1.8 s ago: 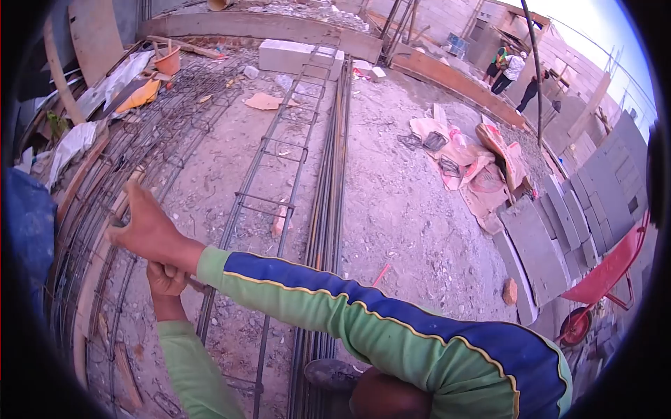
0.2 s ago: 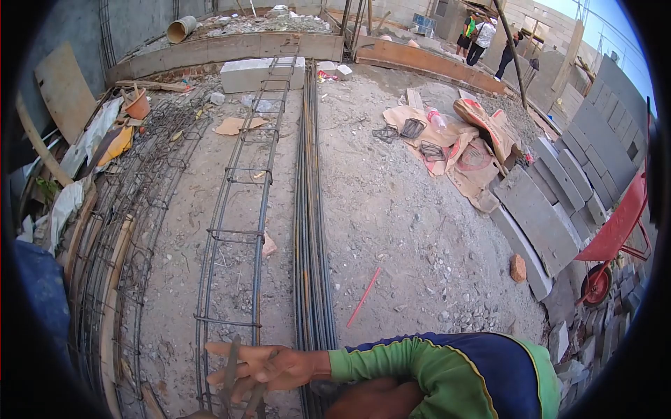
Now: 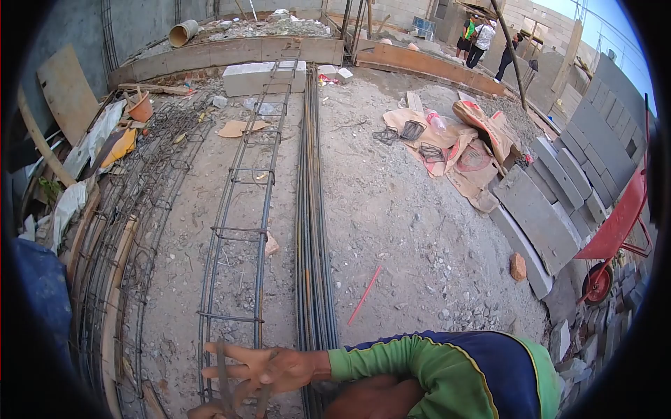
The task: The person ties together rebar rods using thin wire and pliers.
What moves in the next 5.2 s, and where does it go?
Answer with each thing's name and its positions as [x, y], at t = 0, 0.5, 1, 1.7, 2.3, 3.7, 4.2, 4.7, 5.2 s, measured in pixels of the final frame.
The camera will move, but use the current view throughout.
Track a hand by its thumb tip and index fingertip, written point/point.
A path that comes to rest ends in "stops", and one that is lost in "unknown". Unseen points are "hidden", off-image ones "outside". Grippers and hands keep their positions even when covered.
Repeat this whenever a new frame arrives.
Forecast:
metal pliers: [237, 396] [232, 383] [221, 388] [228, 388] stops
thin tie wire: hidden hidden hidden [207, 364] [220, 374] hidden hidden hidden hidden
left hand: [222, 415]/[229, 414] [134, 392]/[141, 392] [140, 405]/[136, 395] [206, 382]/[220, 384] [219, 392]/[232, 394] [248, 412]/[256, 415] [228, 410]/[248, 418] [182, 397]/[194, 391] unknown
right hand: [259, 377]/[208, 346] [248, 385]/[222, 375] [279, 413]/[262, 417] [222, 350]/[212, 341] [225, 354]/[222, 350] [280, 396]/[267, 399] [299, 394]/[270, 405] [272, 395]/[234, 395] unknown

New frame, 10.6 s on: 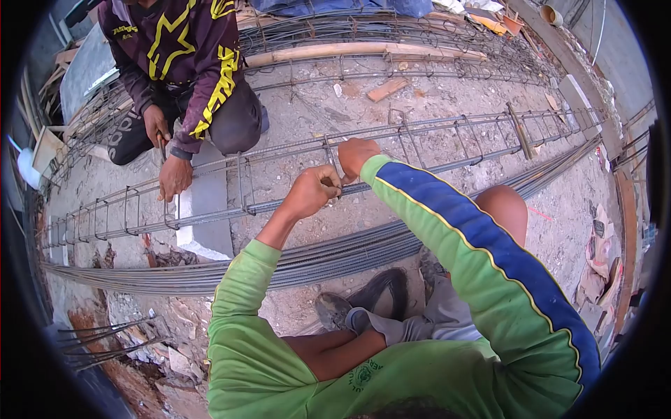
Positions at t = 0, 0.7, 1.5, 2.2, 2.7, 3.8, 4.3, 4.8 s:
thin tie wire: [338, 180] [346, 196] [362, 197] [378, 172] [361, 197] [345, 196] [344, 204] [341, 189]
right hand: [347, 176]/[351, 160] [363, 233]/[356, 211] [398, 173]/[393, 154] [414, 140]/[409, 142] [410, 165]/[406, 168] [368, 216]/[367, 202] [351, 221]/[351, 211] [357, 182]/[351, 190]

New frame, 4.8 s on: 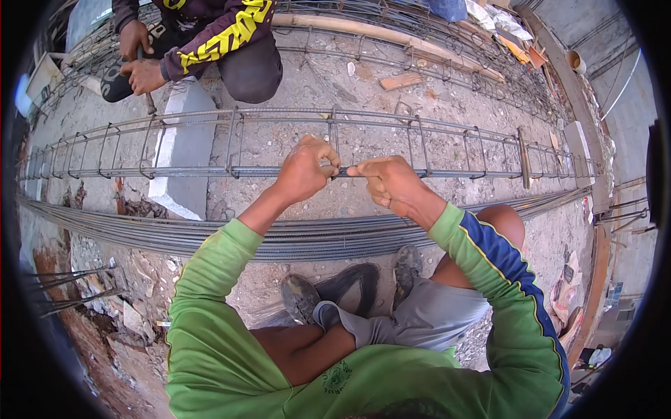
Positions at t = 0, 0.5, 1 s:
left hand: [333, 170]/[333, 165] [333, 178]/[342, 168] [335, 172]/[332, 141]
right hand: [362, 168]/[352, 175] [353, 181]/[362, 185] [361, 169]/[369, 176]

